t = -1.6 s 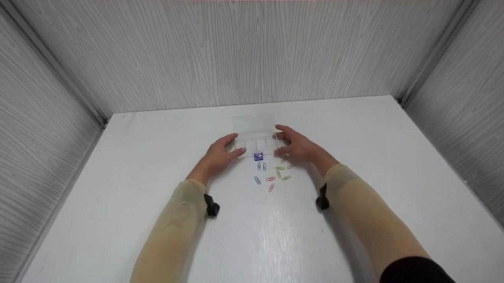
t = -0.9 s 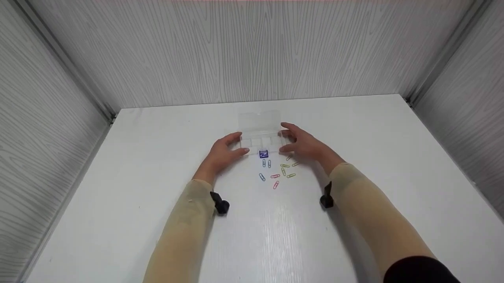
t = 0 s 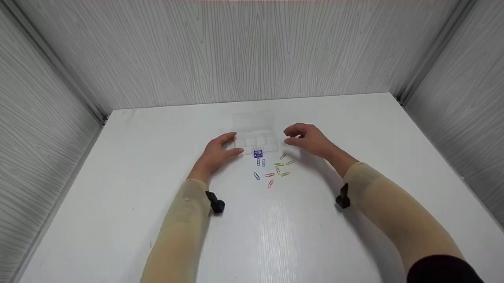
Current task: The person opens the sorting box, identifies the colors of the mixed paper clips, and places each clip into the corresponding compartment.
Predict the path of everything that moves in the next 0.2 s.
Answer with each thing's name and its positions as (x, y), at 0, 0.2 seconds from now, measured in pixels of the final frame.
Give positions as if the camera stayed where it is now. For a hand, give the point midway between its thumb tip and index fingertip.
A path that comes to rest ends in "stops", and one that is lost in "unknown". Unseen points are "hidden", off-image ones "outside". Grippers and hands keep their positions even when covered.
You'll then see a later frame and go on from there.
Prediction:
right hand: (281, 134) (285, 148)

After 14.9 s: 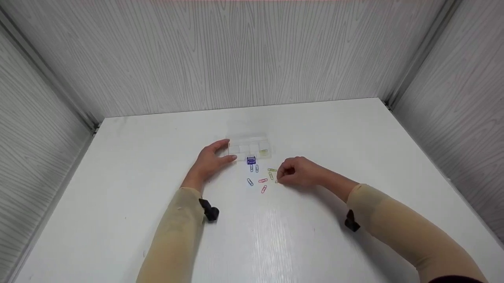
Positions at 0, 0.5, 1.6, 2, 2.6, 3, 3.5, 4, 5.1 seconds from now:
yellow paper clip: (278, 182) (278, 181) (277, 182) (275, 174) (275, 171) (275, 172) (276, 170) (274, 170) (260, 152)
right hand: (276, 177) (276, 178) (277, 178) (276, 177) (270, 170) (271, 170) (273, 169) (274, 166) (259, 141)

